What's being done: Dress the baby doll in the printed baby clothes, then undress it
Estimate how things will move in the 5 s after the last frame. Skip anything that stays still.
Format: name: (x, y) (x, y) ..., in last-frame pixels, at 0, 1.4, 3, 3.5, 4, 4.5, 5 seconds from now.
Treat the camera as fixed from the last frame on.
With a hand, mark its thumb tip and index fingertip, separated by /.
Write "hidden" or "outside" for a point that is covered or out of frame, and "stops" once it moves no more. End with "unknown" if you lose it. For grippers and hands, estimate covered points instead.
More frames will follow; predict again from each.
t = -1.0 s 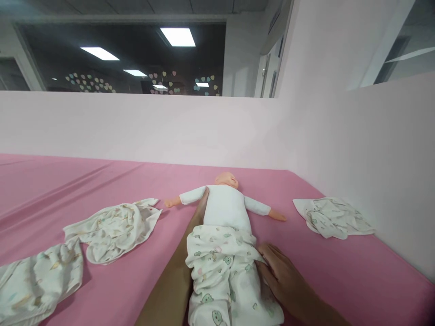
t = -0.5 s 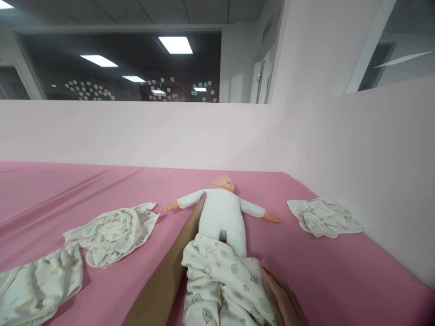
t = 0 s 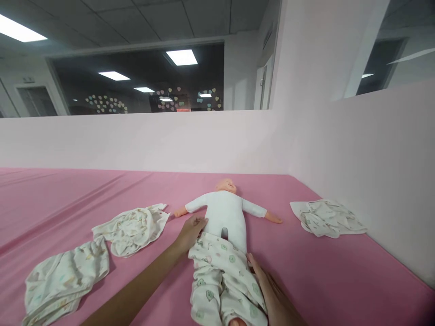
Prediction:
white baby pants with green animal print: (224, 279) outside hidden hidden hidden outside hidden
left hand: (209, 216)/(207, 222) outside unknown
right hand: (243, 318)/(251, 252) outside unknown

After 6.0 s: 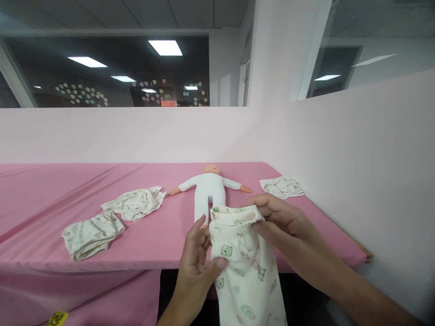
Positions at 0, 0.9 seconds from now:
white baby pants with green animal print: (245, 267) (231, 280)
left hand: (223, 255)/(209, 220) (212, 276)/(215, 266)
right hand: (250, 217)/(244, 216) (252, 231)/(253, 240)

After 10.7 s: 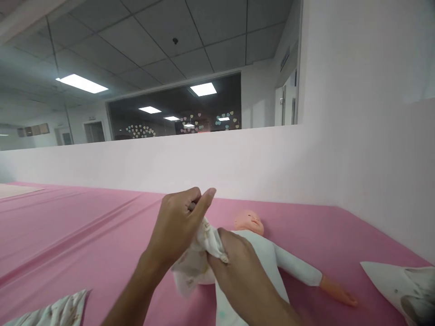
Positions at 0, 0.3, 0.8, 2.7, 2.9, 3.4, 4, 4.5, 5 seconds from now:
white baby wrap shirt with yellow print: (198, 254) (222, 245) (233, 227) (215, 263) (209, 259) (220, 268) (219, 273) (217, 266) (212, 266)
left hand: (207, 190)/(183, 212) (207, 209)/(199, 218) (239, 226)/(238, 240) (206, 198)/(231, 206) (204, 191)/(226, 195) (226, 204)/(219, 198) (217, 224)/(213, 227) (188, 192)/(190, 191) (164, 184)/(167, 182)
right hand: (220, 248)/(217, 253) (248, 207)/(241, 211) (260, 203)/(251, 187) (221, 283)/(218, 284) (220, 277)/(219, 297) (240, 242)/(233, 237) (234, 242)/(237, 254) (245, 259)/(245, 247) (256, 228)/(254, 226)

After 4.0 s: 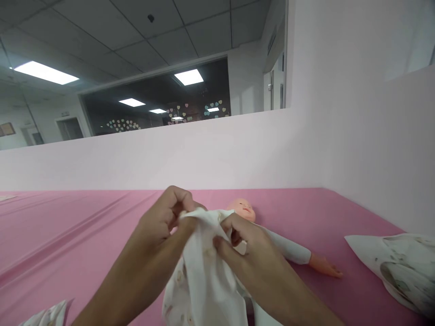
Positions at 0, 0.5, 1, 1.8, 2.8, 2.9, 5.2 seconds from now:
white baby wrap shirt with yellow print: (204, 270) (199, 263) (195, 264) (204, 297) (224, 299) (223, 299) (172, 300)
left hand: (200, 216)/(196, 220) (165, 183)/(169, 183) (134, 176)/(140, 175) (193, 262)/(176, 262) (223, 267)/(210, 275) (220, 261)/(206, 274) (138, 266)/(145, 269)
right hand: (221, 234)/(225, 245) (231, 253)/(232, 239) (243, 217)/(242, 214) (235, 256)/(229, 269) (219, 270)/(232, 274) (221, 268)/(231, 276) unknown

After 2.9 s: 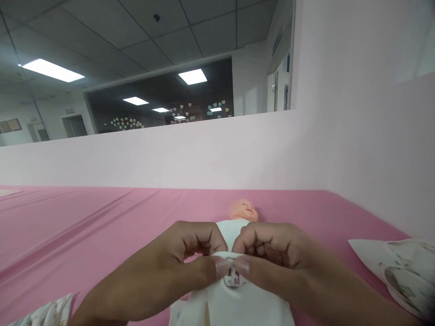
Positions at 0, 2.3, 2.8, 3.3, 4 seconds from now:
white baby wrap shirt with yellow print: (232, 297) (181, 296) (187, 278) (190, 272) (193, 284)
left hand: (228, 260)/(215, 272) (148, 261)/(154, 265) unknown

